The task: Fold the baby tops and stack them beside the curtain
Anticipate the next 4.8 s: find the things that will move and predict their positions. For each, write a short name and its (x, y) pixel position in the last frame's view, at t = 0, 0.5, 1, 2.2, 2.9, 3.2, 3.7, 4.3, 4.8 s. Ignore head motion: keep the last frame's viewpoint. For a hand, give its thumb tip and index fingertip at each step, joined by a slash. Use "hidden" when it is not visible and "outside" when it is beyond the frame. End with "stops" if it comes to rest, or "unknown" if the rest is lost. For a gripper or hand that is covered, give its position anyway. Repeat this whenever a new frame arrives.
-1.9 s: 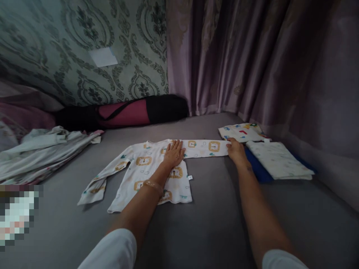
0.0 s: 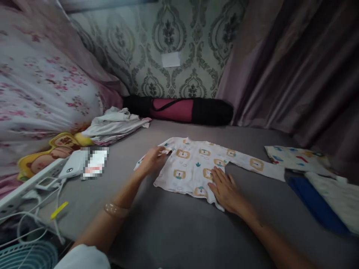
white long-sleeved baby top with lion print: (195, 166) (188, 165) (193, 164) (192, 163) (194, 163) (193, 163) (193, 163) (190, 166) (191, 162)
left hand: (169, 158)/(172, 154) (135, 153)/(134, 154) (151, 156)/(150, 158) (136, 141)/(132, 143) unknown
right hand: (203, 179)/(203, 167) (201, 162)/(198, 163) (176, 142)/(173, 140) (173, 142)/(172, 139) (170, 144)/(171, 139) (169, 144)/(171, 139) (170, 144)/(171, 139) (176, 148)/(173, 146) (162, 150)/(163, 148)

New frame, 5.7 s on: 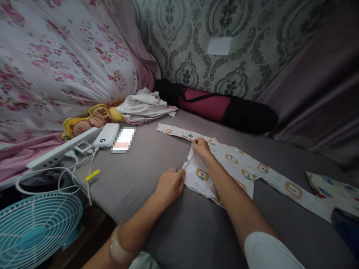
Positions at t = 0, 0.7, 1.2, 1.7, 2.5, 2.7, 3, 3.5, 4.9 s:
left hand: (181, 179)/(184, 177) (203, 199)/(205, 197) (209, 200)/(209, 203) (207, 201)/(209, 205) (209, 177)/(211, 164) (206, 185)/(210, 170) (198, 189)/(205, 173) (202, 174)/(202, 173) (222, 154)/(221, 146)
right hand: (193, 142)/(191, 144) (249, 223)/(243, 215) (259, 234)/(240, 222) unknown

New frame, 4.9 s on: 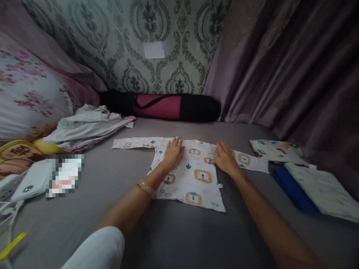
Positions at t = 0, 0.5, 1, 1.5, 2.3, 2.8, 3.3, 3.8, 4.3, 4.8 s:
left hand: (184, 149)/(182, 142) (177, 150)/(172, 143) (182, 166)/(180, 156) unknown
right hand: (208, 151)/(209, 145) (194, 151)/(198, 144) (190, 165)/(187, 157) (190, 179)/(184, 167) (212, 152)/(214, 146) (223, 151)/(224, 145) (236, 155)/(237, 152) (244, 161)/(244, 157) (168, 144)/(164, 140) (158, 146)/(161, 140)

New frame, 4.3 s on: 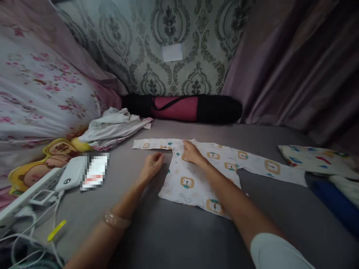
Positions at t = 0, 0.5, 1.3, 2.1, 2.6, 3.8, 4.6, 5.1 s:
left hand: (163, 156)/(165, 159) (136, 142)/(131, 146) (141, 136)/(145, 135) (163, 139)/(163, 135) (153, 142)/(150, 140) (165, 153)/(168, 155) (166, 152)/(166, 154) (164, 168)/(158, 173)
right hand: (185, 146)/(181, 142) (175, 148)/(178, 142) (172, 150)/(178, 142) (172, 150)/(178, 141) (172, 150)/(178, 141) (172, 145)/(171, 142) (180, 158)/(182, 151) (240, 202)/(248, 213)

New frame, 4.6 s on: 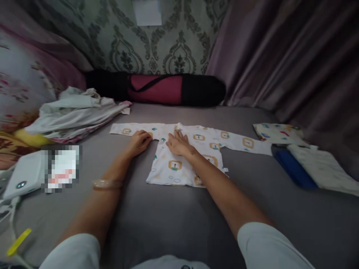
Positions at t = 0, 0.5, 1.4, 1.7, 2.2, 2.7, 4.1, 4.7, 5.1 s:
white long-sleeved baby top with lion print: (187, 153) (189, 154) (194, 155) (196, 155) (187, 153) (186, 155) (192, 155) stops
left hand: (151, 138)/(152, 140) (151, 155)/(144, 161) (179, 177)/(180, 172) (198, 170)/(198, 166) (209, 138)/(213, 136) (219, 142)/(217, 133) (219, 138)/(217, 130) (181, 119)/(186, 127) (186, 125)/(183, 127)
right hand: (167, 143)/(168, 136) (224, 176)/(230, 183) (226, 180)/(215, 181) (231, 171)/(220, 170) (268, 148)/(267, 148) (280, 130)/(272, 132) (248, 111)/(248, 110) (229, 110)/(217, 114) (221, 135)/(222, 137)

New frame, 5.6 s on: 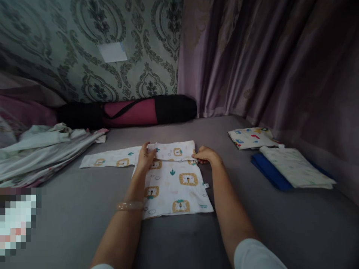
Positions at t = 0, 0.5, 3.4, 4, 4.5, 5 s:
left hand: (157, 149)/(151, 143) (158, 153)/(159, 149) (92, 161)/(90, 162) (91, 162)/(87, 166) (85, 155)/(89, 151) (86, 147)/(93, 140)
right hand: (192, 159)/(196, 160) (185, 145)/(183, 143) (143, 162)/(147, 153) (141, 157)/(144, 152) (134, 159)/(139, 149) (133, 158)/(137, 149)

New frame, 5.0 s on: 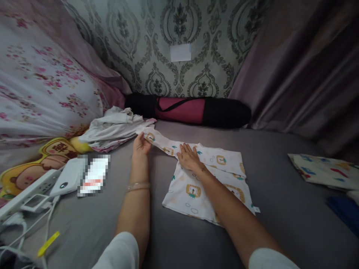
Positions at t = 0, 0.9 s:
left hand: (145, 132)/(150, 127) (212, 150)/(213, 147)
right hand: (178, 152)/(181, 145) (227, 150)/(214, 150)

